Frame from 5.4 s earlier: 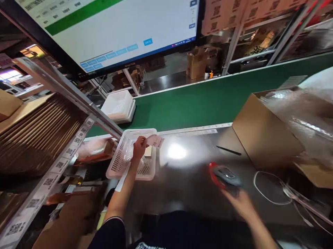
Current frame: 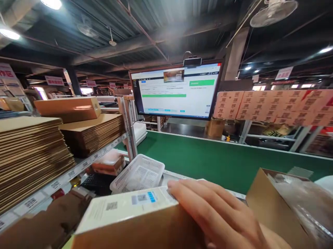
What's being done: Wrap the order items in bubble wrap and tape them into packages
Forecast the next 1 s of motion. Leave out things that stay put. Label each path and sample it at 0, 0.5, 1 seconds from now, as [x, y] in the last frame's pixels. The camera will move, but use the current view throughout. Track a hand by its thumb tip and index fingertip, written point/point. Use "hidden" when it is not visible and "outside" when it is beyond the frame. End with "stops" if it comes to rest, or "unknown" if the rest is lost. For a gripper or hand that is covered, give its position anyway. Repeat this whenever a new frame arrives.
cream and gold product box: hidden [132, 239] [160, 195]
flat brown cardboard carton: [91, 121] [91, 121] [47, 129]

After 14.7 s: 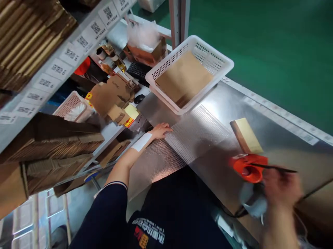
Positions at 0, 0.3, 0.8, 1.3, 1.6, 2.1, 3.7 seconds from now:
long bubble wrap strip: [174, 147] [172, 148] [169, 150] [169, 149] [168, 149] [168, 148] [88, 193]
thin black utility knife: [276, 168] [186, 153] [170, 142] [170, 140] [174, 146] [198, 176] [184, 158]
left hand: [165, 136]/[172, 131] [164, 134]/[172, 131] [165, 134]/[172, 132] [165, 134]/[172, 132] [165, 134]/[172, 131] [165, 135]/[172, 131] [111, 186]/[112, 182]
right hand: [257, 168]/[257, 166] [185, 150]/[184, 151] [173, 149]/[172, 142] [172, 148]/[171, 139] [177, 156]/[175, 146] [200, 189]/[198, 177] [177, 159]/[182, 158]

